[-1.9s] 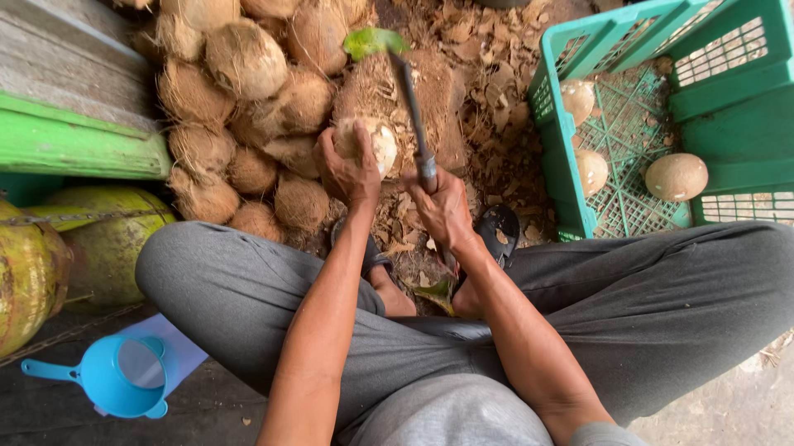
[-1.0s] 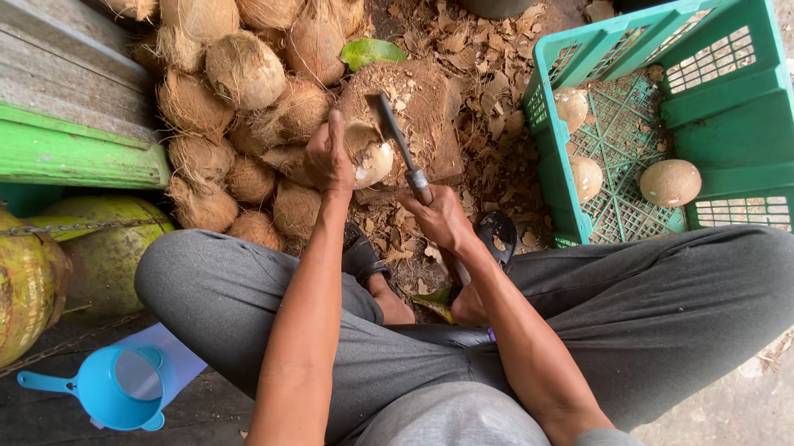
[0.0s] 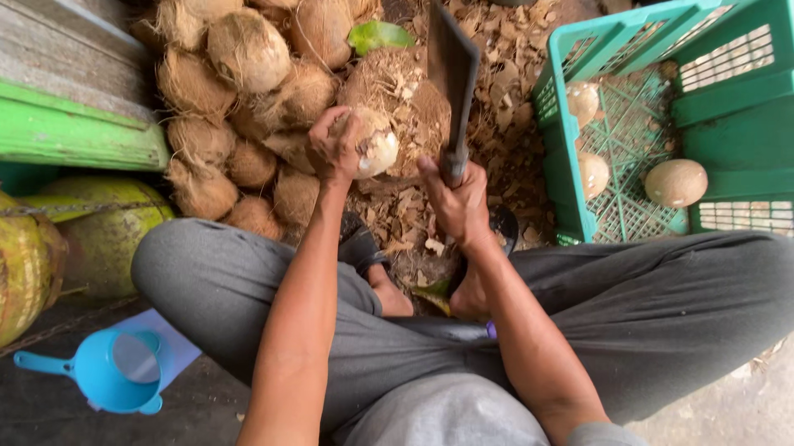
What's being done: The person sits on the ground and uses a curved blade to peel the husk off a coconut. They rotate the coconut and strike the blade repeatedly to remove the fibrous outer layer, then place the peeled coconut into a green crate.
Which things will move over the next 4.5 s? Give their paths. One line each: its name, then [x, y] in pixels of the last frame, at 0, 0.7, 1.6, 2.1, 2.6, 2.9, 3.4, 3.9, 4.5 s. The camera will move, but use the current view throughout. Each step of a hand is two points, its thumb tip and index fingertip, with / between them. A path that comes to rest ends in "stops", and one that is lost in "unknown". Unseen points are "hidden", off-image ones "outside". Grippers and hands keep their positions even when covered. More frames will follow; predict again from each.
cleaver with wooden handle: [457, 126] [418, 156] [415, 155] [406, 167] [415, 165] [426, 142] [450, 126] [409, 160] [434, 150]
left hand: [352, 122]/[351, 119] [347, 120]/[337, 126] [343, 120]/[346, 122] [349, 118]/[346, 122] [346, 110]/[327, 106] [343, 116]/[348, 112] stops
right hand: [428, 171]/[438, 199] [415, 194]/[423, 205] [407, 183]/[412, 206] [403, 198]/[413, 212] [409, 206]/[420, 219] [418, 191]/[419, 204] [420, 178]/[430, 204] [407, 192]/[410, 211] [418, 188]/[416, 199]

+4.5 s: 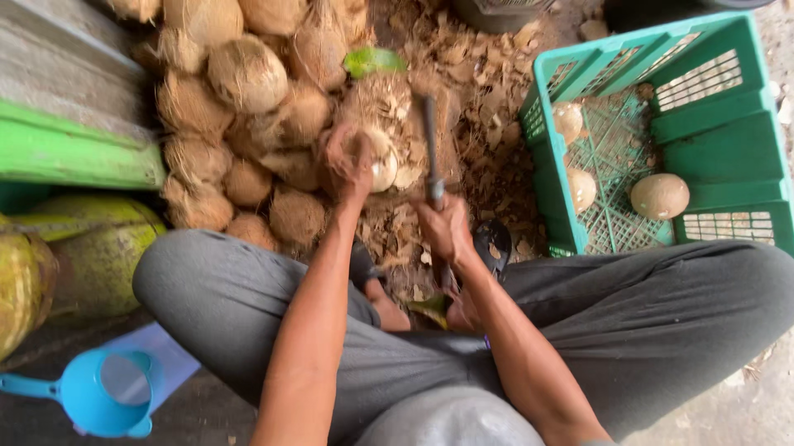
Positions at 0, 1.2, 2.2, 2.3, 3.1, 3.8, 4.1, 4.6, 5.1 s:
cleaver with wooden handle: [433, 161] [417, 160] [431, 171] [406, 179] [430, 144] [409, 166] [426, 165] [416, 174] [434, 149]
left hand: [360, 130]/[351, 123] [339, 130]/[338, 127] [347, 140]/[348, 145] [349, 137]/[345, 144] [343, 134]/[341, 142] [339, 130]/[344, 138] [341, 125]/[348, 141] [344, 129]/[345, 137] [361, 140]/[345, 135]
right hand: [417, 199]/[415, 209] [411, 205]/[418, 219] [415, 198]/[418, 213] [407, 207]/[417, 225] [412, 190]/[428, 212] [408, 204]/[422, 220] [414, 191]/[424, 213] [412, 213]/[430, 228] [423, 197]/[433, 213]

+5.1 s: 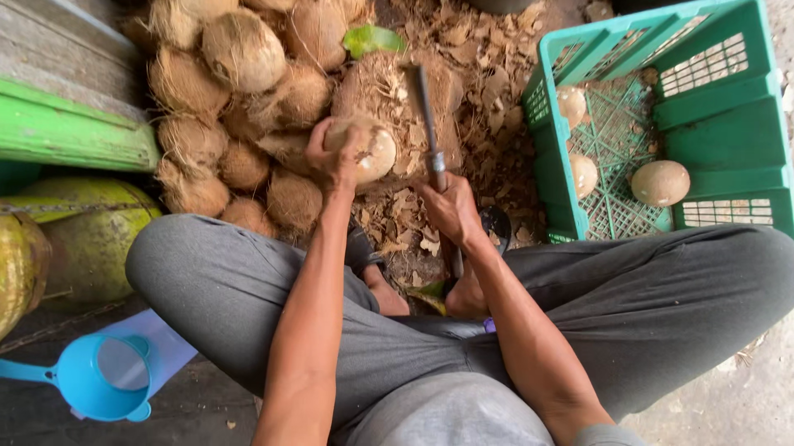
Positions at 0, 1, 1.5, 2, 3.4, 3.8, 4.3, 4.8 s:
cleaver with wooden handle: [432, 136] [438, 130] [436, 124] [435, 124] [467, 111] [446, 125] [415, 147] [408, 154]
left hand: [357, 127]/[341, 123] [352, 133]/[332, 117] [341, 131]/[326, 122] [348, 134]/[324, 120] [347, 92]/[350, 123] [348, 100]/[351, 126] [349, 100]/[347, 125] [346, 109]/[343, 134]
right hand: [420, 185]/[431, 201] [413, 178]/[427, 198] [412, 172]/[420, 194] [408, 176]/[418, 195] [431, 170]/[436, 195] [417, 176]/[427, 201] [411, 183]/[413, 200] [400, 203]/[414, 219]

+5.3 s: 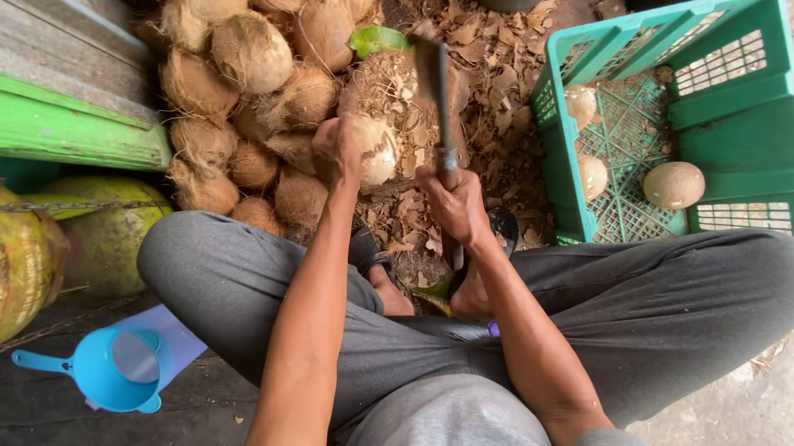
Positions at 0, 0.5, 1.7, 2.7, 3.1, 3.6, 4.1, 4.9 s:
partly peeled coconut: [371, 151] [374, 149] [365, 157] [378, 150] [366, 150] [369, 154] [366, 154] [352, 158]
cleaver with wooden handle: [444, 129] [446, 138] [414, 156] [408, 162] [421, 131] [432, 139] [412, 152] [403, 168]
left hand: [339, 112]/[345, 137] [345, 114]/[346, 133] [336, 122]/[339, 137] [367, 107]/[342, 103] [339, 123]/[335, 134] [344, 129]/[334, 132] [338, 126]/[330, 132] [322, 128]/[327, 137]
right hand: [422, 179]/[431, 201] [415, 175]/[424, 201] [410, 199]/[410, 212] [406, 202]/[420, 217] [408, 185]/[421, 206] [418, 189]/[420, 198] [409, 199]/[418, 214] [410, 205]/[427, 216]

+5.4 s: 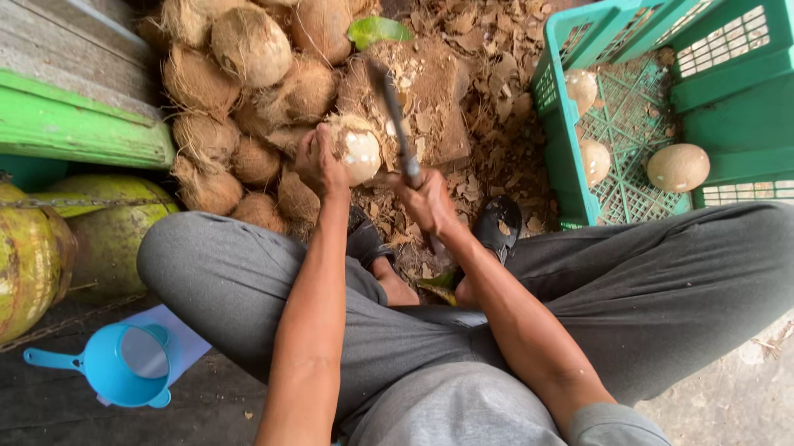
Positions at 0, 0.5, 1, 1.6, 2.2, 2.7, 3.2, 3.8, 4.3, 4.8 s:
partly peeled coconut: [352, 150] [360, 149] [373, 144] [366, 147] [358, 149] [359, 156] [345, 147] [376, 145] stops
cleaver with wooden handle: [402, 139] [398, 151] [428, 124] [408, 145] [400, 160] [491, 121] [402, 139] [450, 105] [460, 100] [418, 136]
left hand: [318, 125]/[322, 133] [327, 121]/[328, 121] [353, 122]/[346, 124] [345, 109]/[352, 116] [334, 114]/[326, 127] [336, 131]/[325, 146] [319, 125]/[317, 130] [357, 106]/[359, 119] [355, 110]/[353, 124] [350, 103]/[351, 119]
right hand: [394, 177]/[406, 193] [398, 195]/[407, 207] [412, 168]/[427, 191] [405, 196]/[412, 205] [395, 201]/[404, 209] [467, 160]/[475, 173] [408, 178]/[421, 188] [440, 151]/[442, 155] [429, 160]/[433, 180] [411, 165]/[411, 177]

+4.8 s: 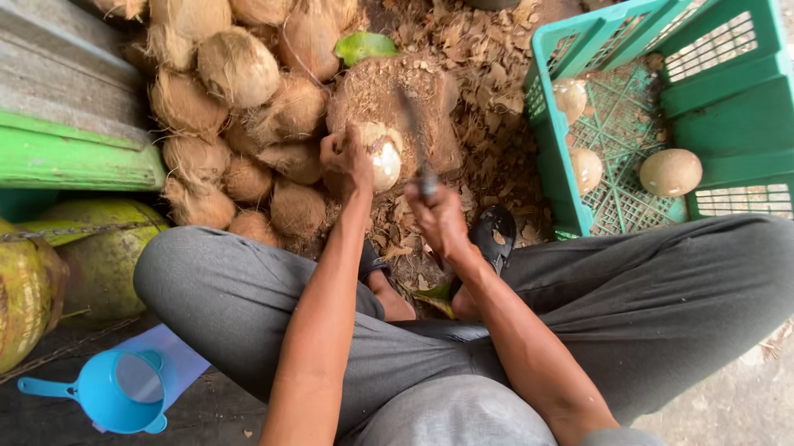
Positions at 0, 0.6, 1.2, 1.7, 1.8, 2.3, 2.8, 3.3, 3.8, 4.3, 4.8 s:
cleaver with wooden handle: [419, 152] [431, 141] [409, 156] [413, 170] [411, 154] [414, 151] [420, 139] [416, 141] [409, 165] [428, 131] [457, 118]
left hand: [349, 115]/[349, 131] [360, 122]/[357, 136] [351, 124]/[346, 136] [355, 124]/[349, 139] [351, 127]/[344, 133] [352, 122]/[341, 121] [350, 130]/[345, 134] [341, 151]/[337, 131] [344, 132]/[338, 137] [346, 120]/[347, 131] [348, 127]/[347, 136]
right hand: [412, 182]/[411, 193] [415, 177]/[430, 198] [406, 197]/[422, 214] [406, 200]/[414, 210] [404, 198]/[417, 218] [404, 195]/[411, 209] [408, 187]/[406, 198] [408, 193]/[424, 208] [407, 209]/[421, 226] [415, 182]/[425, 197] [417, 172]/[425, 194]

